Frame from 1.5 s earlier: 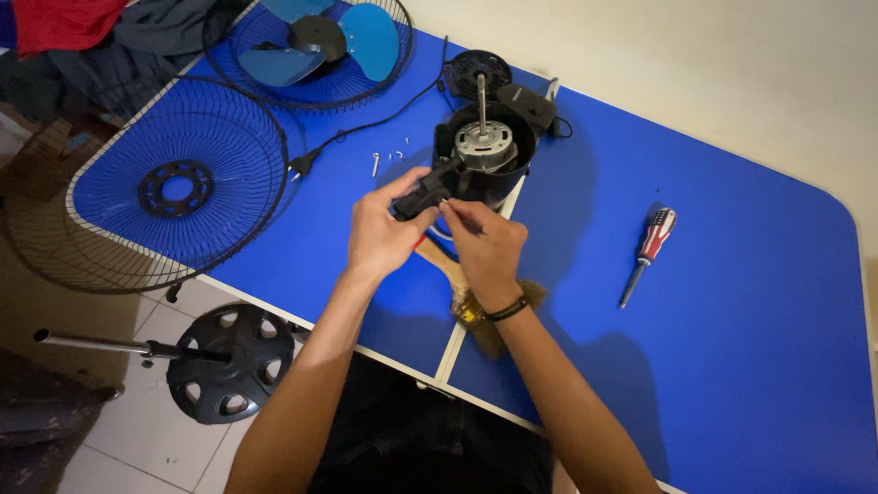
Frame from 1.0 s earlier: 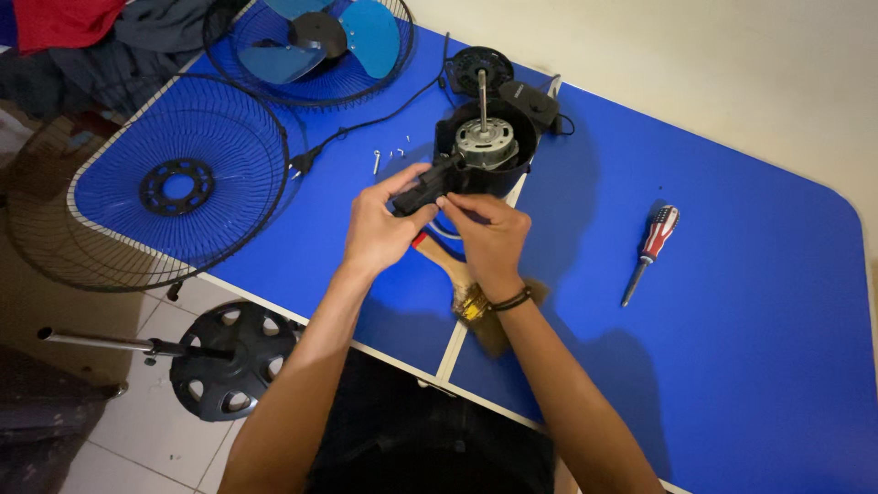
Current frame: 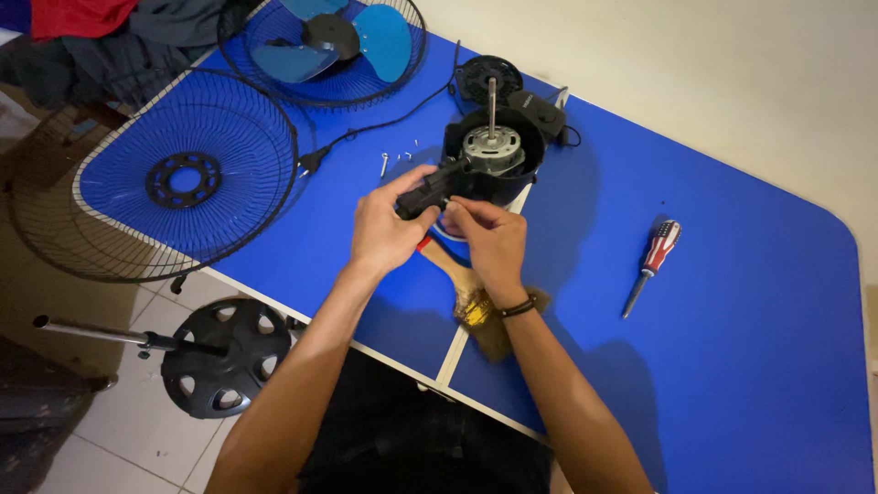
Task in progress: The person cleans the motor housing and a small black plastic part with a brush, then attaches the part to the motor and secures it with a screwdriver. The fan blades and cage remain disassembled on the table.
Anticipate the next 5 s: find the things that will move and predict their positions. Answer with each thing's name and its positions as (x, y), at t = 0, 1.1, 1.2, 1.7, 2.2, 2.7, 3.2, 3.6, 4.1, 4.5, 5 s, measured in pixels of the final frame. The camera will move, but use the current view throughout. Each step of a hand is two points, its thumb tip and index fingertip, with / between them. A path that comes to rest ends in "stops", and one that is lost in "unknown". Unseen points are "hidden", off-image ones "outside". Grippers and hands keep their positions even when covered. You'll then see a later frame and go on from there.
left hand: (434, 211)/(431, 167) (433, 209)/(425, 181) (433, 207)/(426, 181) (432, 208)/(424, 179) (433, 205)/(425, 180) (427, 202)/(431, 186) stops

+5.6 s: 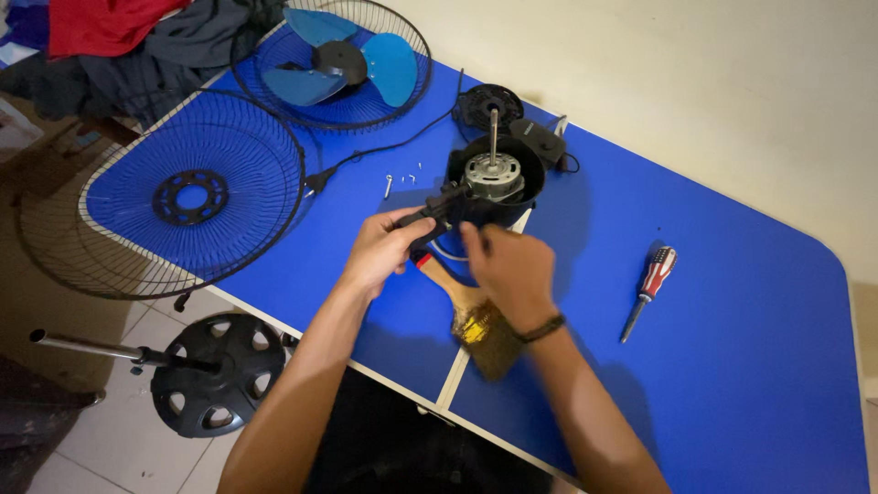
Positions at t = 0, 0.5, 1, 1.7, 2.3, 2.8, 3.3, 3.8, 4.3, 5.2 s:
screwdriver with stars-and-stripes handle: (650, 285) (654, 256) (595, 245) (538, 262) (542, 257) (526, 264) (522, 272) (518, 280) (525, 278) (551, 261)
right hand: (466, 228)/(485, 247) (627, 261)/(669, 262) (594, 242)/(613, 227) (543, 273)/(565, 250) (549, 263)/(574, 240) (544, 276)/(567, 254) (546, 293)/(563, 267) (552, 309)/(560, 273) (544, 277)/(550, 265) (531, 239)/(560, 249)

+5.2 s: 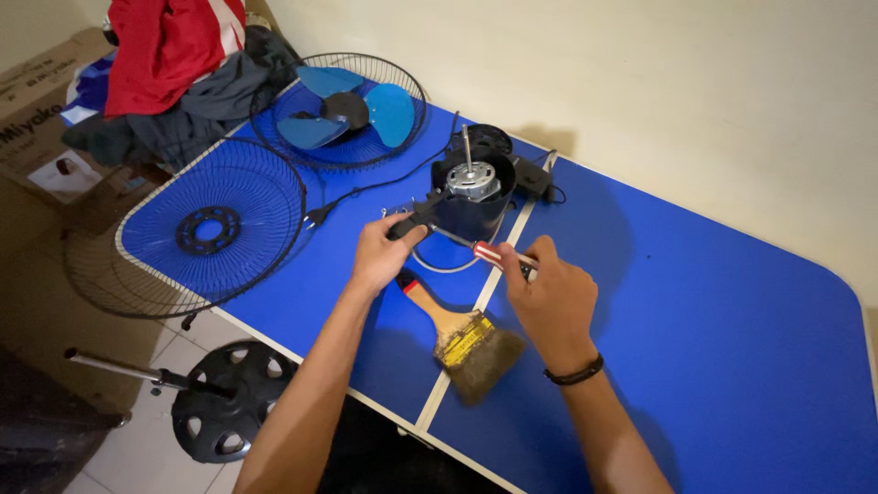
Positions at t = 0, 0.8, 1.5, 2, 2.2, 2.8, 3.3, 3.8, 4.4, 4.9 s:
left hand: (424, 230)/(421, 220) (426, 226)/(422, 218) (417, 241)/(426, 220) (414, 233)/(417, 236) (415, 235)/(419, 234) (416, 235)/(417, 242) (415, 234)/(413, 243) (417, 233)/(414, 243) (421, 233)/(420, 237) (420, 233)/(420, 236)
right hand: (501, 248)/(529, 258) (501, 265)/(531, 243) (512, 253)/(537, 242) (504, 251)/(532, 248) (499, 266)/(529, 245) (500, 259)/(528, 254) (493, 267)/(523, 264) (485, 283)/(512, 258) (486, 257)/(506, 262) (485, 258)/(506, 263)

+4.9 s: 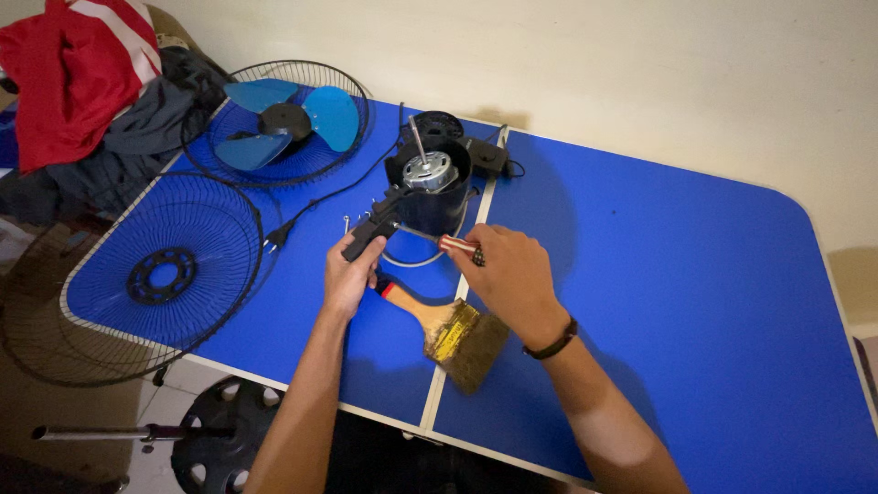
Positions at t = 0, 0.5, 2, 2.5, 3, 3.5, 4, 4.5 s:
left hand: (381, 237)/(382, 239) (358, 225)/(376, 249) (368, 231)/(380, 237) stops
right hand: (449, 251)/(473, 252) (453, 264)/(469, 248) (447, 263)/(462, 246) (445, 265)/(461, 243) (441, 248)/(463, 248) (450, 253)/(467, 251) (453, 264)/(468, 250) (443, 268)/(460, 247)

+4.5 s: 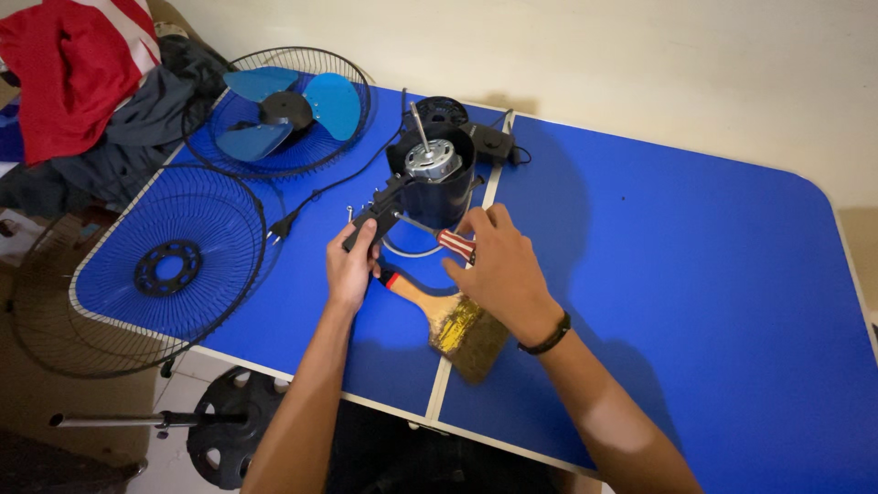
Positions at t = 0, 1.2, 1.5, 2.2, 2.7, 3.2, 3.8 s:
right hand: (447, 255)/(464, 234) (448, 240)/(465, 242) (452, 255)/(464, 235) (447, 258)/(462, 233) (450, 235)/(469, 242) (453, 256)/(460, 237) (445, 261)/(459, 240)

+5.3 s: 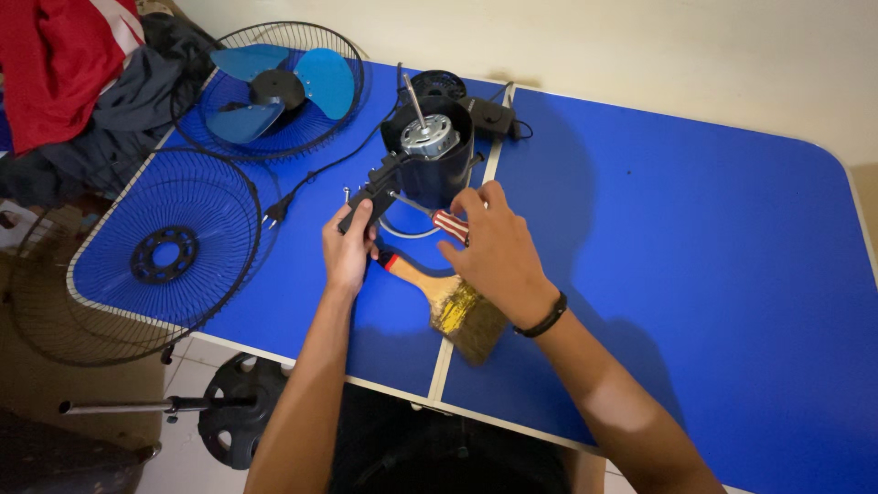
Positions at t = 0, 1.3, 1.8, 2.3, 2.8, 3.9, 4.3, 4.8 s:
right hand: (443, 233)/(457, 215) (437, 223)/(456, 214) (439, 219)/(455, 216) (444, 228)/(458, 218) (437, 221)/(456, 217) (441, 227)/(459, 223) (437, 225)/(457, 212) (441, 214)/(457, 215)

